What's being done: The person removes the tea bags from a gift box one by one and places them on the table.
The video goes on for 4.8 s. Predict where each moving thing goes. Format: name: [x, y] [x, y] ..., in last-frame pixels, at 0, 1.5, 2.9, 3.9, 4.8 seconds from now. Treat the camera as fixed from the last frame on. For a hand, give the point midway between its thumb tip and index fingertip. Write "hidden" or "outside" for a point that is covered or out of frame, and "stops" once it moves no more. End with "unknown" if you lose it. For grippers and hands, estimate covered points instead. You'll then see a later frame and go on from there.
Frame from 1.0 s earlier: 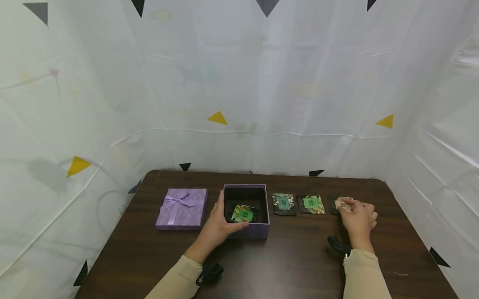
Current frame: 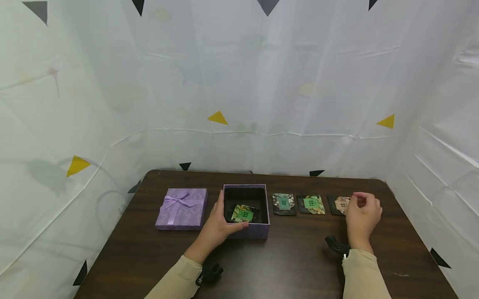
right hand: [351, 193] [252, 189] [235, 207] [240, 214] [239, 204]

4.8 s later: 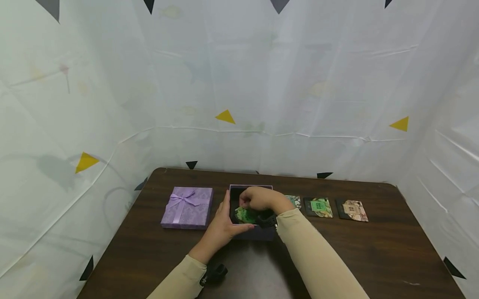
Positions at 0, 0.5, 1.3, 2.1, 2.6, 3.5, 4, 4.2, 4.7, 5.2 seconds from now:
green and black tea bag: [245, 214] [241, 198] [262, 182] [294, 196] [295, 209] [294, 232] [293, 233] [294, 233] [294, 232] [299, 233]
right hand: [245, 204] [243, 187] [270, 174] [303, 191] [304, 203] [295, 224] [294, 227] [294, 226] [295, 228] [297, 215]

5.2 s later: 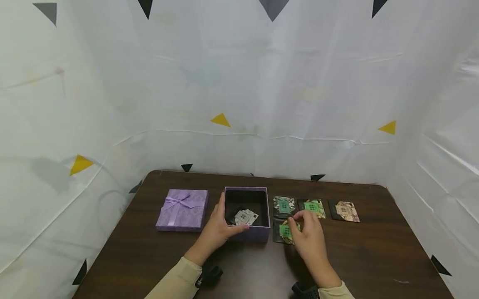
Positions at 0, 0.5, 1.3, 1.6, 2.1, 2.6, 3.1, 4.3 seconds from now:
right hand: [291, 216] [280, 193] [245, 193] [237, 196] [233, 204] [237, 210] [238, 213] [244, 218]

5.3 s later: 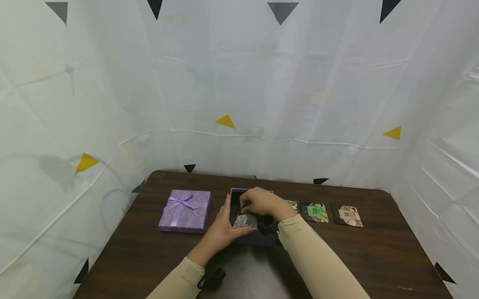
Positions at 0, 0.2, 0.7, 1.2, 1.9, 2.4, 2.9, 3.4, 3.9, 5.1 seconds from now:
white and black tea bag: [245, 221] [243, 218] [244, 205] [256, 198] [290, 219] [320, 232] [323, 236] [322, 238] [320, 237] [325, 237]
right hand: [244, 209] [244, 203] [255, 198] [268, 197] [301, 217] [327, 229] [326, 231] [322, 234] [321, 234] [286, 203]

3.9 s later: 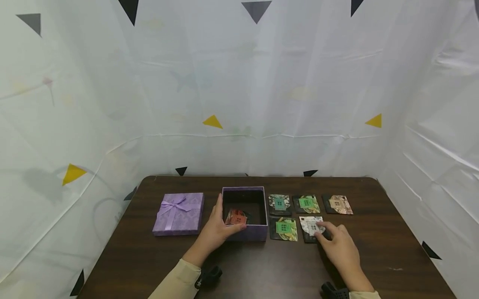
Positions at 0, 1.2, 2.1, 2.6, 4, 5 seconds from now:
right hand: [314, 225] [276, 198] [235, 189] [231, 198] [235, 215] [234, 211]

